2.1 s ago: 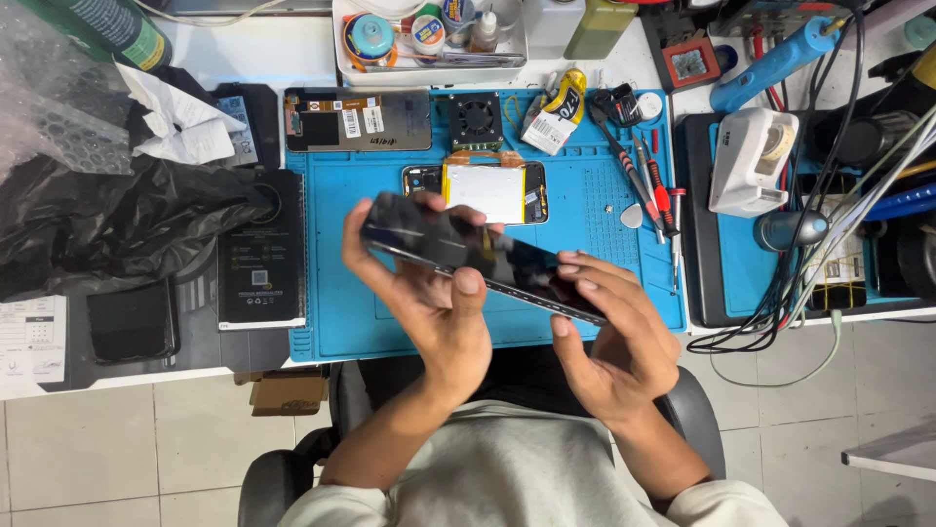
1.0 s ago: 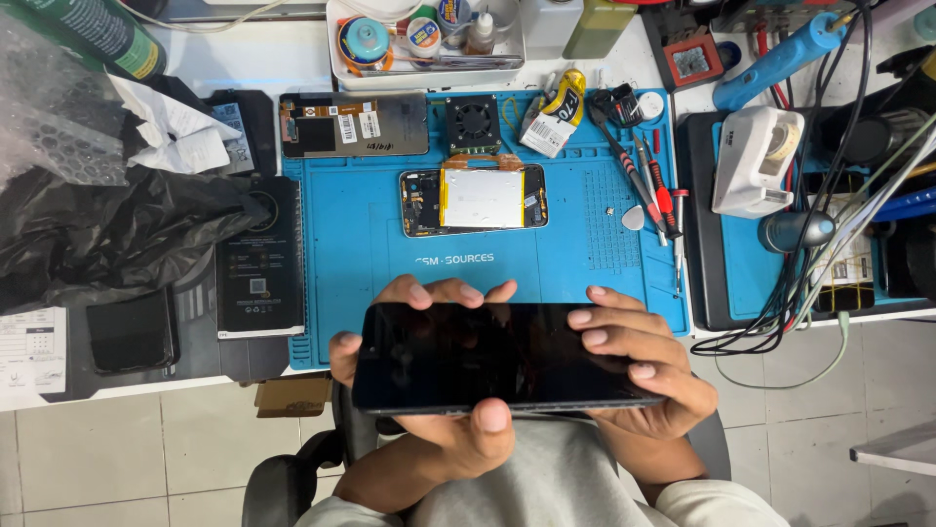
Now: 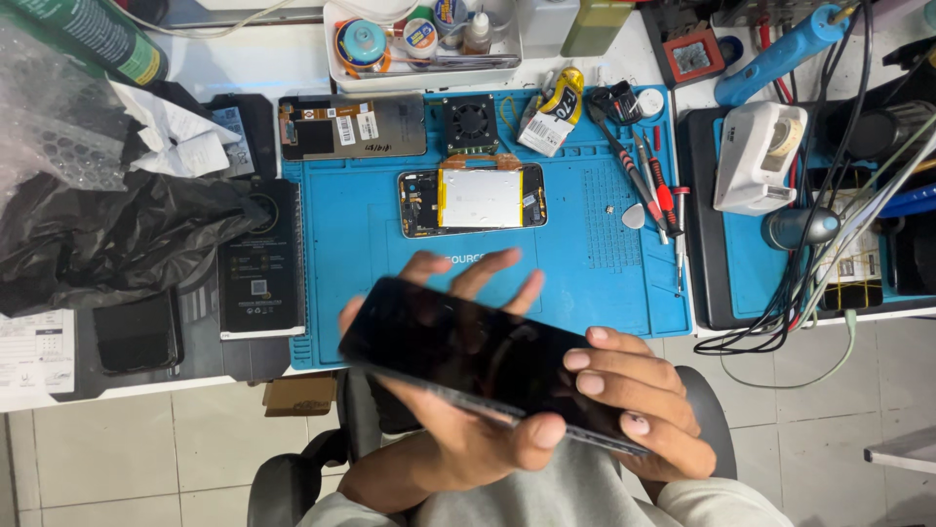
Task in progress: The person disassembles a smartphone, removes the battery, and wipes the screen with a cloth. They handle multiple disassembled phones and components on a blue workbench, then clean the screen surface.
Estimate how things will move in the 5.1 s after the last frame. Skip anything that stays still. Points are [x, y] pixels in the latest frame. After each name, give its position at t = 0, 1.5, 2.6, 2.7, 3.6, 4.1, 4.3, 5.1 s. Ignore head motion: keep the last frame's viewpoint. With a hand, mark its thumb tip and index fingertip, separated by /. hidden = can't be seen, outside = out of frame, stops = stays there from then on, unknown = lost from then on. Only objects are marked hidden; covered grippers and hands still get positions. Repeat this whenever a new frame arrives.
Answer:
black smartphone: [490, 362] [429, 289] [416, 252] [419, 250] [435, 244] [436, 243] [435, 242] [389, 255]
left hand: [552, 432]/[361, 314] [460, 325]/[307, 249] [430, 275]/[333, 198] [435, 272]/[340, 194] [454, 268]/[356, 184] [454, 267]/[357, 186] [453, 264]/[356, 185] [405, 275]/[301, 199]
right hand: [574, 411]/[639, 412] [491, 375]/[538, 314] [519, 44]/[511, 22] [522, 43]/[508, 20] [522, 63]/[481, 47] [504, 50]/[498, 29] [505, 43]/[484, 23] outside

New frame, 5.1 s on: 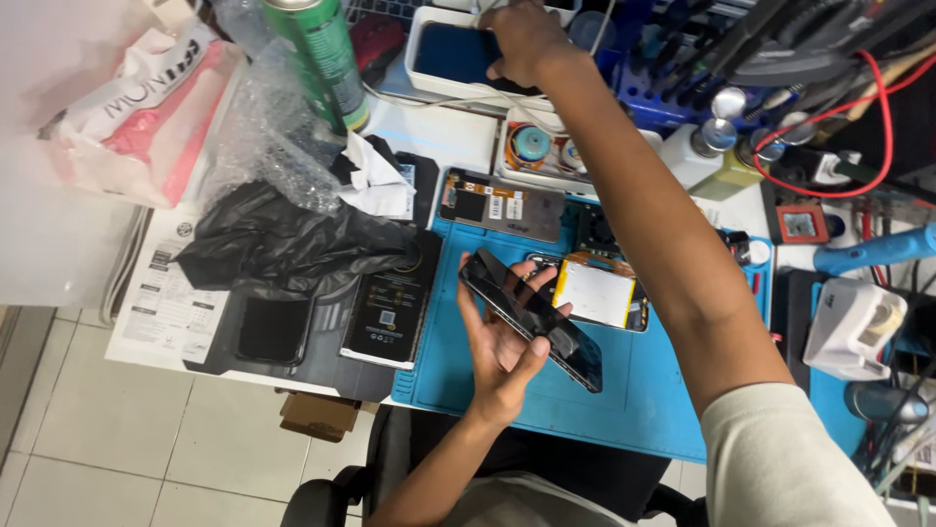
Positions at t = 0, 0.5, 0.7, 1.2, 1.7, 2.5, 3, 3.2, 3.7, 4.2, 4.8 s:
black smartphone: [532, 319] [531, 320] [535, 321] [539, 322] [537, 327] [592, 335] [601, 336] stops
left hand: [548, 340]/[468, 254] [549, 339]/[468, 254] [552, 339]/[471, 254] [556, 341]/[475, 255] [556, 343]/[475, 260] [607, 356]/[536, 263] [618, 357]/[544, 265] [621, 357]/[550, 264] stops
right hand: [494, 74]/[484, 24] [491, 77]/[479, 19] [488, 80]/[477, 14] [495, 92]/[473, 18] [493, 87]/[471, 15] [646, 177]/[642, 163] [645, 193]/[631, 182] [653, 199]/[635, 184] [646, 186]/[648, 171] [656, 187]/[641, 162] [655, 184]/[646, 152]

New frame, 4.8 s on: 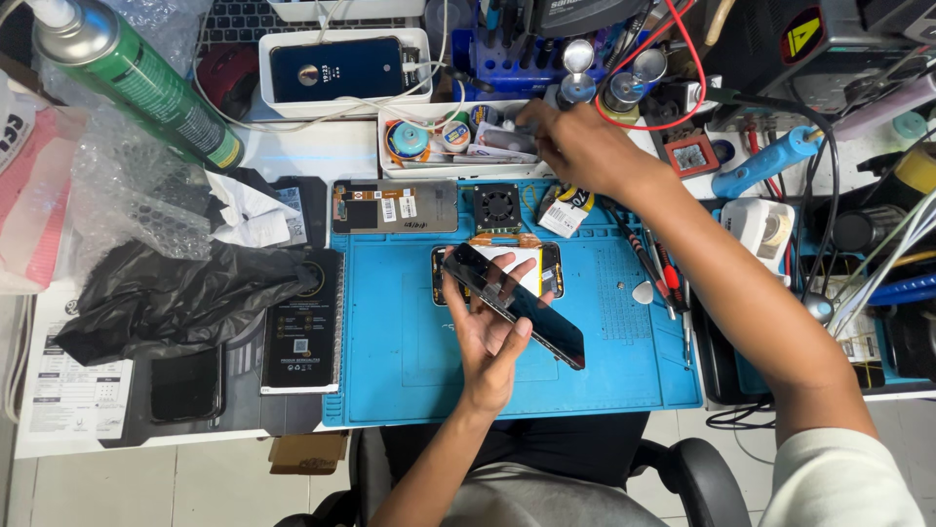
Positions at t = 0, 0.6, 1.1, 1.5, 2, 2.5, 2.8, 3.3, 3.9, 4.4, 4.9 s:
black smartphone: [513, 305] [517, 308] [515, 307] [516, 306] [524, 300] [511, 297] [504, 300] [513, 296] [513, 303] [515, 309] [504, 329]
clear plastic pry sheet: hidden [502, 144] [517, 131] [564, 119] [570, 102] [576, 113] hidden hidden hidden [623, 427] [594, 439]
white card with blue logo: [505, 141] [497, 150] [492, 158] stops
left hand: [529, 320]/[454, 251] [534, 324]/[458, 253] [532, 325]/[456, 253] [531, 324]/[455, 253] [539, 315]/[464, 242] [520, 328]/[446, 235] [515, 349]/[450, 234] [547, 364]/[492, 223] [554, 370]/[494, 233] [565, 373]/[427, 247] [561, 386]/[422, 279]
right hand: [542, 150]/[526, 121] [546, 154]/[518, 129] [533, 155]/[545, 139] [581, 127]/[598, 112] [593, 132]/[582, 104] [593, 124]/[581, 101] [609, 126]/[604, 110] [603, 378]/[615, 363] [596, 399]/[605, 376] [588, 399]/[604, 369] [574, 418]/[586, 384]

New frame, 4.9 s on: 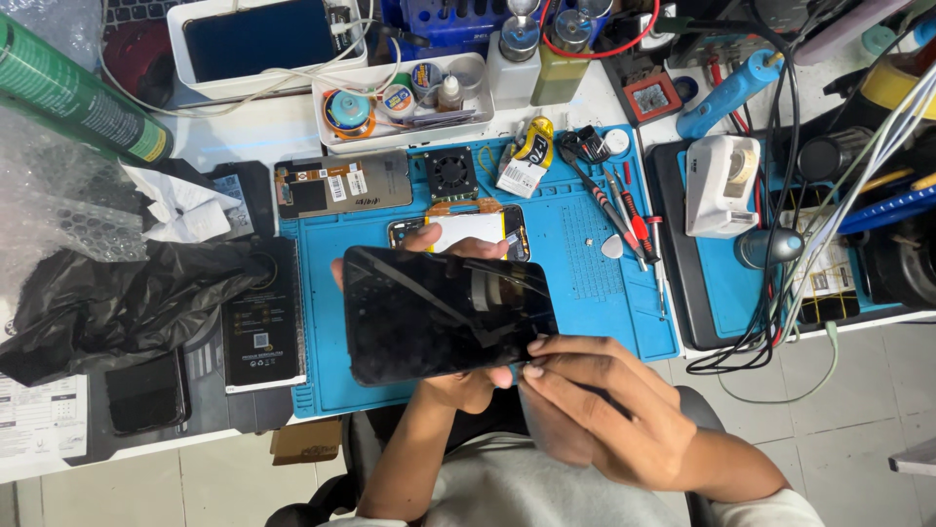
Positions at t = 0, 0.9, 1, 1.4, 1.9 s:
black smartphone: [448, 313] [452, 361] [452, 364] [457, 361] [444, 352]
clear plastic pry sheet: [553, 419] [548, 462] [548, 462] [550, 468] [614, 425]
left hand: [514, 368]/[352, 268] [333, 367]/[441, 298] [336, 372]/[440, 297] [330, 385]/[439, 302] [296, 346]/[416, 287]
right hand: [534, 396]/[540, 363] [507, 417]/[525, 411] [507, 418]/[526, 410] [513, 424]/[524, 410] [549, 390]/[568, 377]

